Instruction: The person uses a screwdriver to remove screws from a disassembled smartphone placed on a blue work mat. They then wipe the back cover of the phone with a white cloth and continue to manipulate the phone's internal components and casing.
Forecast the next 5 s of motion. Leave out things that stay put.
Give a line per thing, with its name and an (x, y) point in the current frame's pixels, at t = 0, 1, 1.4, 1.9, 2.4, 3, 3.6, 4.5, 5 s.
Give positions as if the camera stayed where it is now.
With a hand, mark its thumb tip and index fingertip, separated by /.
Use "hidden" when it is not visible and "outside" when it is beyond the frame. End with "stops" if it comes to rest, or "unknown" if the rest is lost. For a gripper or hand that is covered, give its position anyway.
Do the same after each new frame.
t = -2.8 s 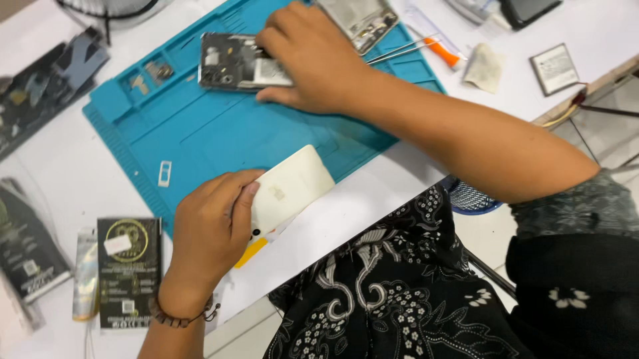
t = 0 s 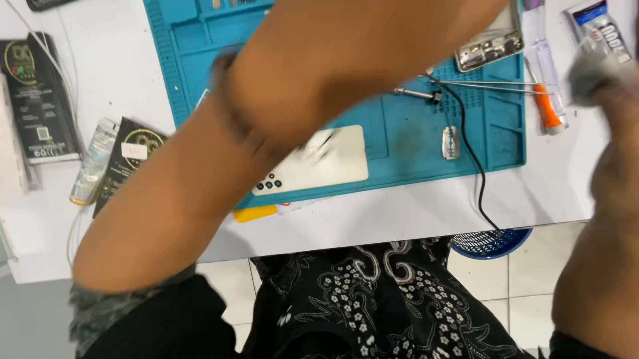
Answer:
white phone back cover: (315, 162) (270, 160) (265, 156) (262, 157) (264, 160) (261, 162) (254, 161) (250, 158) (243, 154)
small white cloth: (597, 76) (349, 151) (343, 145) (339, 155) (339, 150) (312, 160) (299, 155) (277, 165) (328, 145)
left hand: (362, 63)/(359, 33) (288, 203)/(275, 173) (277, 193)/(269, 169) (269, 194)/(266, 171) (265, 194)/(266, 172) (257, 192)/(263, 172) (240, 190)/(260, 172) (252, 190)/(265, 175) (247, 181)/(245, 163)
right hand: (549, 99)/(565, 92) (312, 183)/(286, 150) (301, 177)/(280, 142) (290, 166)/(274, 148) (288, 160)/(274, 145) (260, 158)/(260, 150) (251, 156)/(256, 147) (255, 159)/(255, 153) (317, 143)/(309, 146)

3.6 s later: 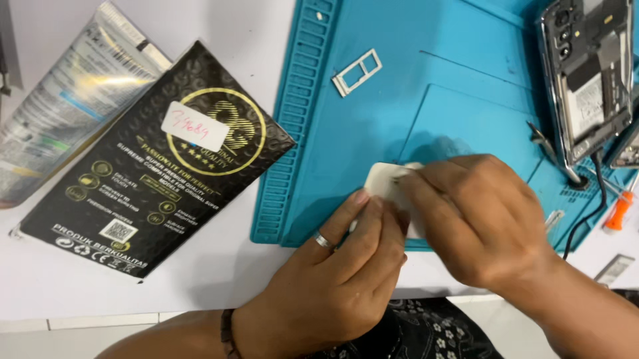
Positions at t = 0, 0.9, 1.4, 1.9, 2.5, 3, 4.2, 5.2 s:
white phone back cover: (401, 194) (378, 180) (443, 209) (448, 195) (430, 192) (426, 195) stops
small white cloth: (407, 174) (390, 185) (490, 195) (460, 242) (469, 244) (461, 237) (489, 205) (489, 205)
silver precision screwdriver: (557, 160) (557, 160) (557, 160) (557, 160) (557, 160) (557, 160) (561, 141) outside
left hand: (401, 254)/(401, 212) (415, 255)/(407, 219) (424, 248)/(424, 215) (418, 170)/(414, 156) (404, 178)/(406, 159) (387, 144)/(374, 159) (578, 111)/(562, 115) (638, 259)/outside
right hand: (413, 193)/(409, 173) (416, 200)/(404, 182) (532, 216)/(510, 210) (494, 265)/(497, 255) (508, 268)/(510, 260) (492, 262)/(496, 254) (583, 158)/(603, 162) outside

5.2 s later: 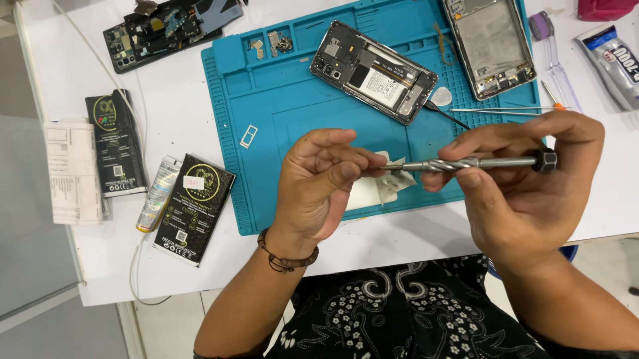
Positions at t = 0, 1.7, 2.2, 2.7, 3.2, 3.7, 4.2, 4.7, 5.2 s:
black smartphone with exposed battery: (373, 72) (377, 81) (377, 80) (381, 81) (379, 86) (377, 79) (381, 78) (382, 77) (375, 74)
silver precision screwdriver: (467, 164) hidden hidden outside outside outside outside outside outside
left hand: (356, 167)/(352, 138) (363, 67)/(344, 22) (362, 68)/(343, 21) (361, 66)/(341, 12) (360, 69)/(338, 9) (361, 74)/(336, 8) (361, 75)/(339, 8) (362, 74)/(337, 11) (359, 61)/outside

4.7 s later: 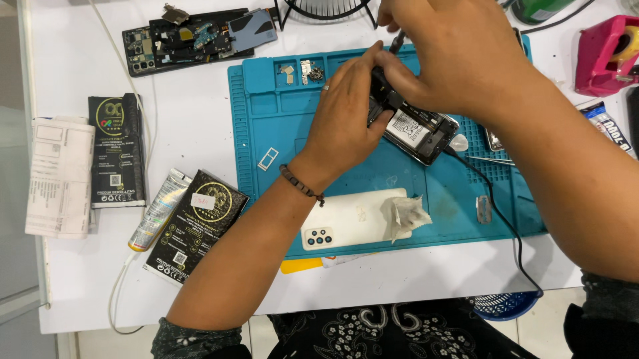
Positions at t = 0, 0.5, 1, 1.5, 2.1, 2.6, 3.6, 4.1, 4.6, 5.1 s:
black smartphone with exposed battery: (405, 117) (403, 114) (399, 111) (399, 111) (396, 107) (489, 153) (480, 236) (469, 234) (482, 265) (474, 256)
silver precision screwdriver: (397, 42) (412, 43) (424, 127) (435, 202) stops
white SIM tray: (268, 159) (268, 159) (268, 159) (274, 169) (273, 168) (326, 194) (342, 184) (350, 179) (306, 154) (306, 154)
black charging cable: (500, 213) (500, 213) (500, 213) (500, 213) (500, 213) (534, 235) (527, 242) (525, 244) (536, 257) hidden
left hand: (390, 111)/(378, 53) (393, 101)/(370, 33) (296, 165)/(279, 140) (278, 171)/(273, 166) (274, 174)/(265, 168) (315, 191)/(321, 195) (406, 255)/(420, 247) (340, 179)/(346, 183) (330, 160)/(332, 141) (470, 322)/(436, 285)
right hand: (388, 55)/(395, 23) (385, 47)/(402, 29) (397, 60)/(419, 59) (438, 209)/(450, 203) (391, 140)/(408, 72) (542, 182)/(456, 137) (540, 250)/(447, 230) (540, 251)/(445, 232) (561, 281)/(459, 249) (503, 281)/(440, 220)

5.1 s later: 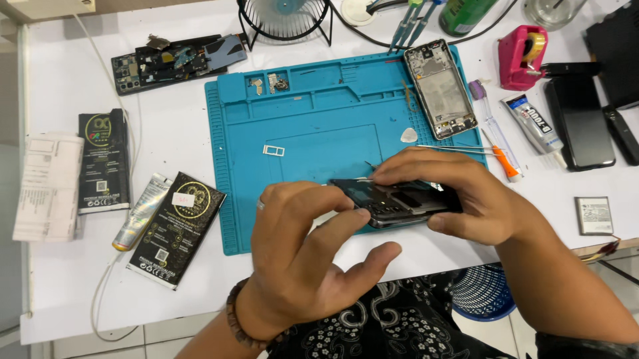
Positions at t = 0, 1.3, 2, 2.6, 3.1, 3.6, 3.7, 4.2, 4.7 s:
black smartphone with exposed battery: (399, 199) (382, 223) (376, 208) (383, 208) (401, 200) (401, 204) (400, 205) (405, 208) (410, 206)
left hand: (394, 246)/(363, 216) (291, 198)/(298, 194) (345, 236)/(323, 199) (334, 221)/(334, 222) (354, 239)/(341, 226) (326, 231)/(326, 230) (319, 226)/(321, 228) (359, 234)/(355, 239) (348, 219)/(342, 228)
right hand: (428, 222)/(381, 184) (392, 246)/(397, 204) (381, 217)/(396, 206) (388, 220)/(405, 204) (400, 229)/(418, 187) (398, 225)/(417, 192) (399, 224)/(417, 195) (405, 224)/(427, 201) (417, 211)/(426, 202)

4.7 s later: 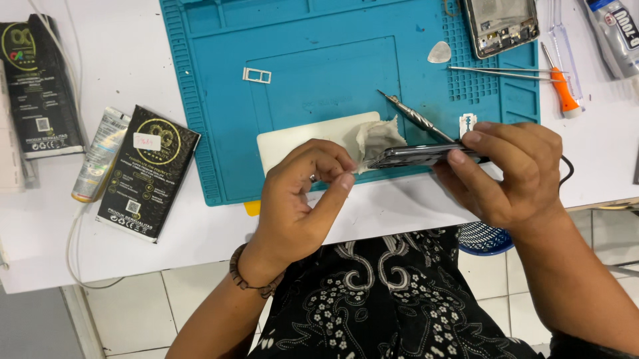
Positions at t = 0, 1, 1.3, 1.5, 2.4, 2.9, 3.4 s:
black smartphone with exposed battery: (429, 157) (445, 155) (444, 159) (444, 162) (475, 162) (480, 156) (471, 149)
black charging cable: (570, 168) (582, 163) (588, 158) (591, 158) (627, 163) (630, 172) (573, 152)
left hand: (349, 176)/(341, 187) (379, 166)/(361, 155) (391, 166)/(380, 141) (399, 167)/(401, 150) (409, 178)/(404, 169) (413, 183)/(407, 176) (411, 179)/(407, 168)
right hand: (437, 162)/(453, 153) (449, 161)/(451, 134) (465, 153)/(447, 137) (467, 153)/(449, 139) outside (502, 126)/(487, 110) (479, 135)/(482, 130)

